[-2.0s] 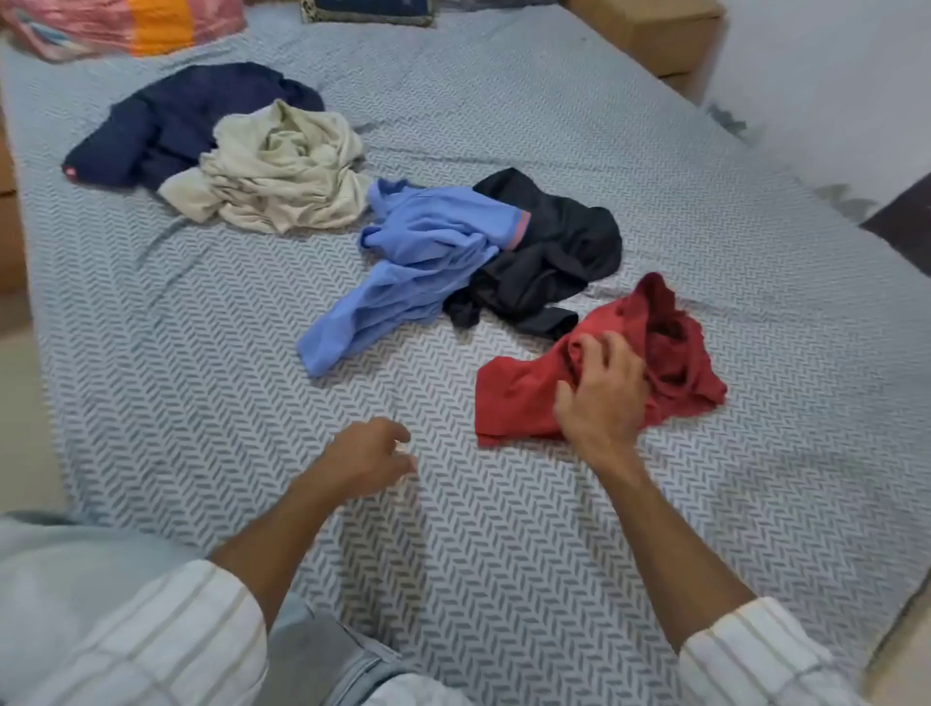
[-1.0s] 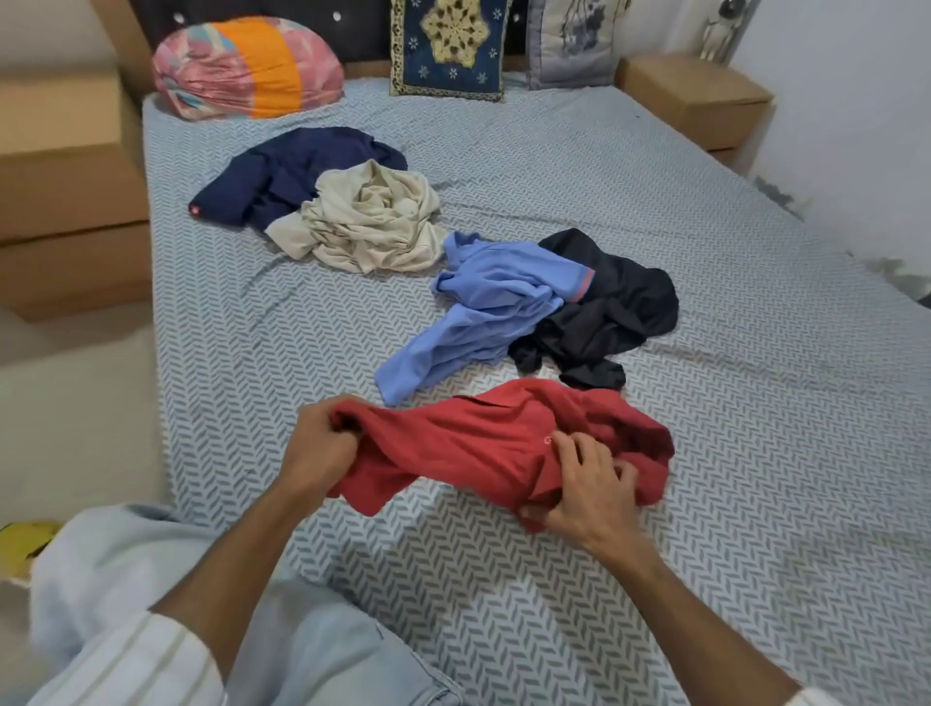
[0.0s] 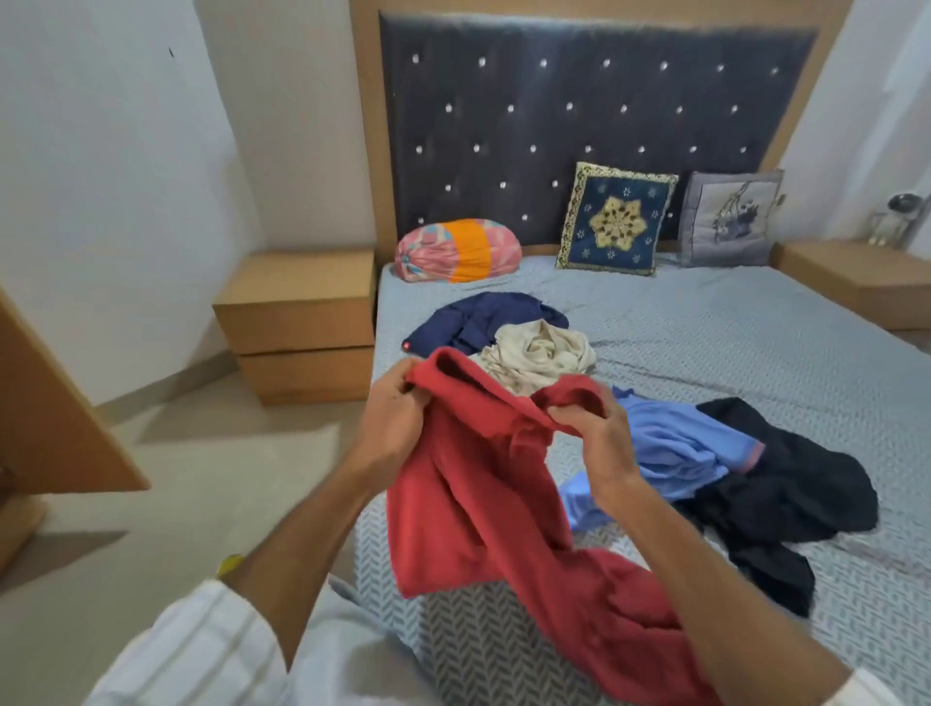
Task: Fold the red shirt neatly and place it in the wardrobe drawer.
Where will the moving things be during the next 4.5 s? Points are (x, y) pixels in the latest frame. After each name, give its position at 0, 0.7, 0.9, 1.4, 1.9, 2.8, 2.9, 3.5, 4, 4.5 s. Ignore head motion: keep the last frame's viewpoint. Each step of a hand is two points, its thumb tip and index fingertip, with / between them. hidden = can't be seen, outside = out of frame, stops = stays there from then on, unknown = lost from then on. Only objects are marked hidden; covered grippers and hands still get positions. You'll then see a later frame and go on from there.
red polo shirt: (502, 517) (506, 396) (509, 312) (502, 404) (482, 497) (474, 250) (492, 302) (492, 495) (493, 491) (499, 524)
left hand: (432, 391)/(443, 382) (426, 246)/(425, 256) (383, 87)/(392, 98) (388, 308)/(368, 303) (382, 436)/(363, 435) (345, 242)/(383, 209) (356, 329)/(395, 307) (428, 683)/(414, 664) (497, 633)/(461, 594) outside
right hand: (550, 412)/(549, 389) (554, 301)/(561, 298) (595, 154)/(604, 150) (645, 293)/(644, 272) (606, 446)/(623, 446) (632, 233)/(598, 193) (633, 314)/(592, 275) (657, 653)/(629, 624) (600, 626)/(603, 611) (667, 648)/(648, 632)

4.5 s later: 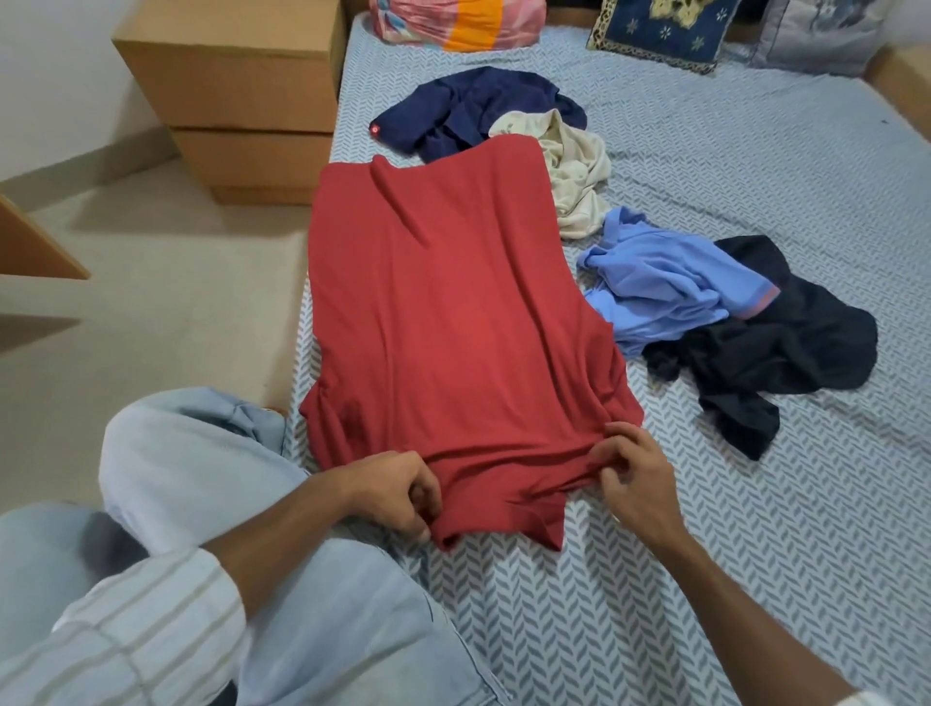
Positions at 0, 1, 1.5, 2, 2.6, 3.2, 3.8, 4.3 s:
red polo shirt: (454, 342) (474, 329) (471, 327) (483, 333) (475, 343) (462, 340) (449, 341) (450, 347)
left hand: (426, 537)/(439, 515) (541, 509)/(558, 510) (591, 497)/(581, 465) (589, 505)/(582, 466) (446, 403)/(452, 390) (329, 404)/(335, 387) (327, 414)/(325, 395) (311, 404)/(328, 404)
right hand: (609, 472)/(593, 458) (677, 405)/(705, 378) (645, 373)/(659, 393) (663, 371)/(683, 381) (584, 414)/(598, 373) (394, 459)/(394, 453) (398, 432)/(377, 430) (389, 469)/(376, 481)

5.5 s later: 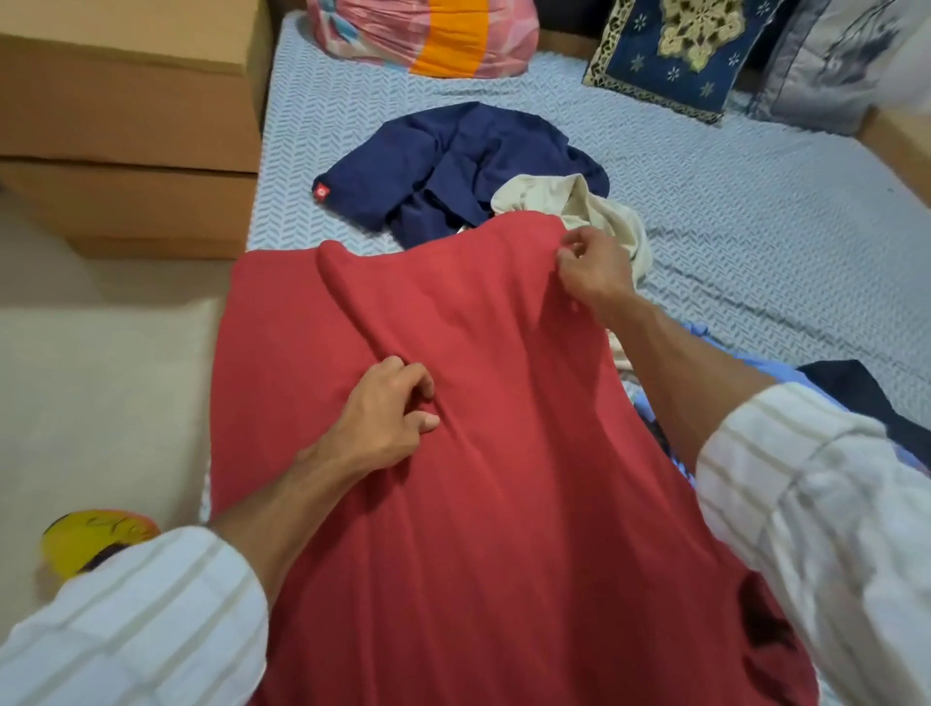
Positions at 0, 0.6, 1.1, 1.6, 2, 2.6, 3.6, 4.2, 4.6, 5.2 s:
red polo shirt: (487, 495) (469, 435) (467, 422) (537, 600) (546, 700) (546, 655) (547, 535) (563, 501) (574, 565) outside
left hand: (433, 418)/(427, 397) (441, 392)/(424, 361) (434, 395)/(426, 377) (246, 610)/(250, 558) outside outside (361, 252)/(351, 248) (438, 253)/(433, 288) (437, 455)/(420, 440) outside
right hand: (565, 253)/(557, 245) (574, 206)/(584, 218) (549, 245)/(576, 219) (345, 675)/(344, 659) outside outside (466, 647)/(474, 673) (514, 610)/(542, 645) (522, 598)/(543, 641) outside

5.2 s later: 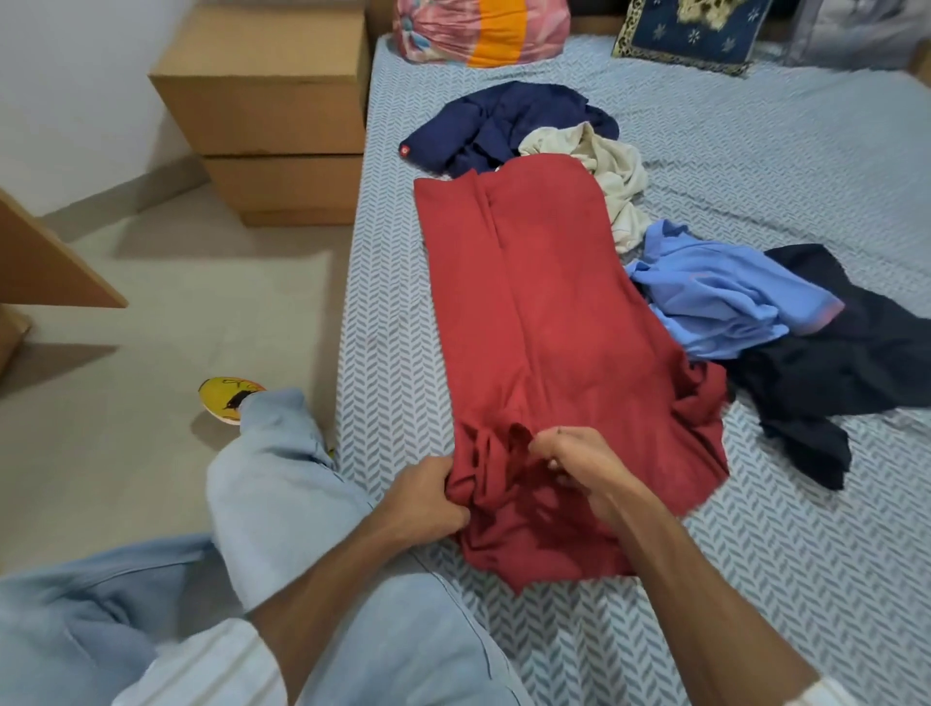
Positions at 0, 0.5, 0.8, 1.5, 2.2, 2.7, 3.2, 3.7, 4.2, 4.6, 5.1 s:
red polo shirt: (560, 371) (559, 367) (558, 368) (556, 368) (538, 367) (533, 383) (529, 353) (521, 339) (511, 328) (515, 332) (518, 354)
left hand: (461, 515)/(460, 500) (462, 533)/(469, 503) (480, 549)/(497, 511) (505, 482)/(505, 476) (561, 359)/(574, 366) (574, 364)/(567, 353) (569, 359)/(565, 351) (563, 366)/(552, 352) (543, 372)/(541, 354) (542, 364)/(544, 366) (546, 358)/(542, 364)
right hand: (530, 444)/(533, 446) (543, 419)/(539, 418) (607, 398)/(608, 411) (660, 390)/(670, 380) (579, 426)/(575, 377) (599, 335)/(599, 350) (557, 227)/(564, 233) (567, 182)/(573, 179) (496, 153)/(498, 157) (491, 186)/(476, 182) (534, 305)/(528, 293)

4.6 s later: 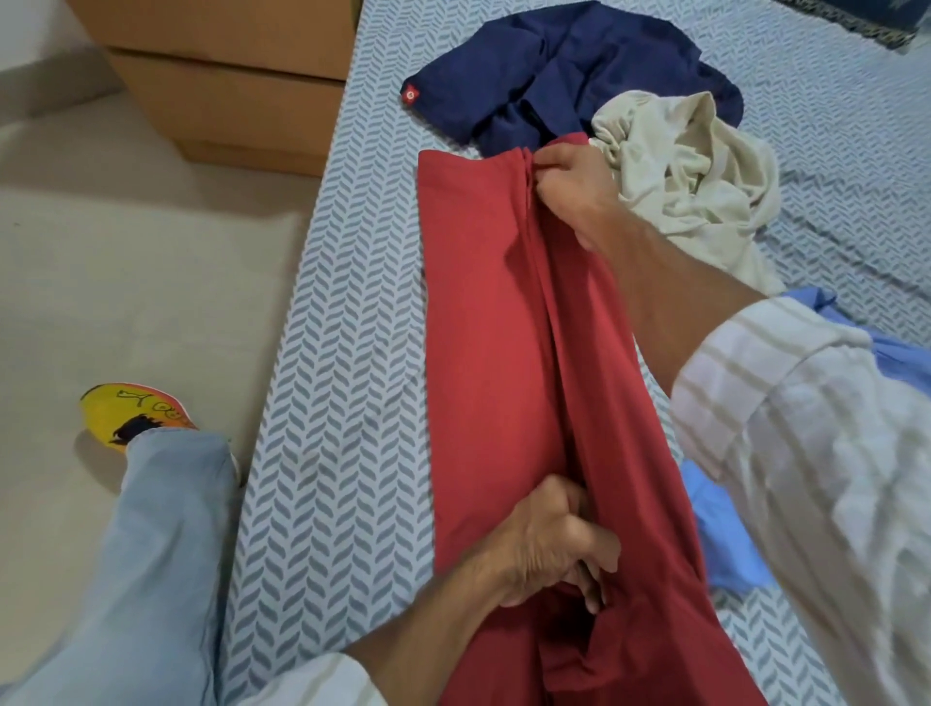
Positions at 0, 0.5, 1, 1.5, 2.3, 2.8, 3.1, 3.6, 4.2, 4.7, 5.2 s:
red polo shirt: (553, 444) (556, 494) (563, 557) (577, 587) (559, 497) (538, 375) (536, 372) (537, 363) (560, 449) (557, 497) (560, 495)
left hand: (608, 571)/(612, 575) (619, 563)/(612, 577) outside/(621, 644) outside/(521, 690) (432, 393)/(418, 372) (447, 165)/(425, 192) (428, 153)/(420, 148) (446, 163)/(430, 147) (463, 285)/(465, 273) (446, 408)/(412, 402) (461, 407)/(423, 416)
right hand: (544, 184)/(522, 171) (596, 421)/(589, 399) (608, 550)/(589, 521) outside/(649, 651) (606, 315)/(596, 304) (578, 161)/(596, 161) (598, 143)/(607, 145) (576, 151)/(577, 149) (695, 293)/(697, 266) (634, 383)/(655, 376) (633, 358)/(657, 358)

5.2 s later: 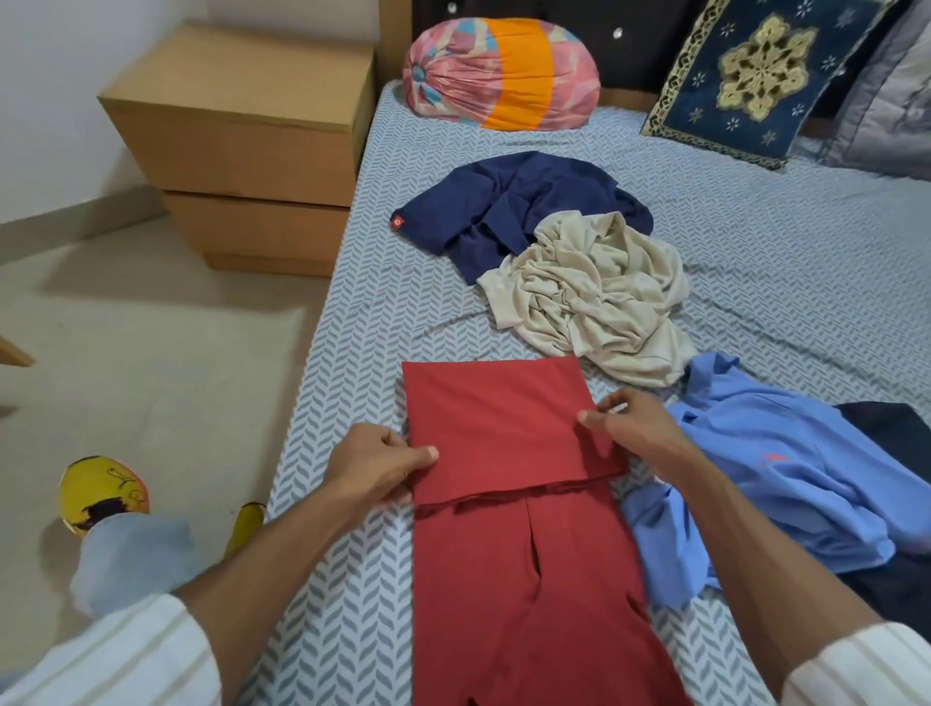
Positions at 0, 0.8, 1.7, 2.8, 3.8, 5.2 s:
red polo shirt: (524, 531) (516, 507) (529, 571) outside outside (451, 665)
left hand: (436, 455)/(405, 462) (433, 360)/(402, 330) (441, 391)/(429, 357) outside outside/(443, 659) outside
right hand: (577, 413)/(598, 412) (566, 361)/(577, 347) (589, 369)/(590, 353) outside (619, 691)/(633, 659) outside/(528, 699)

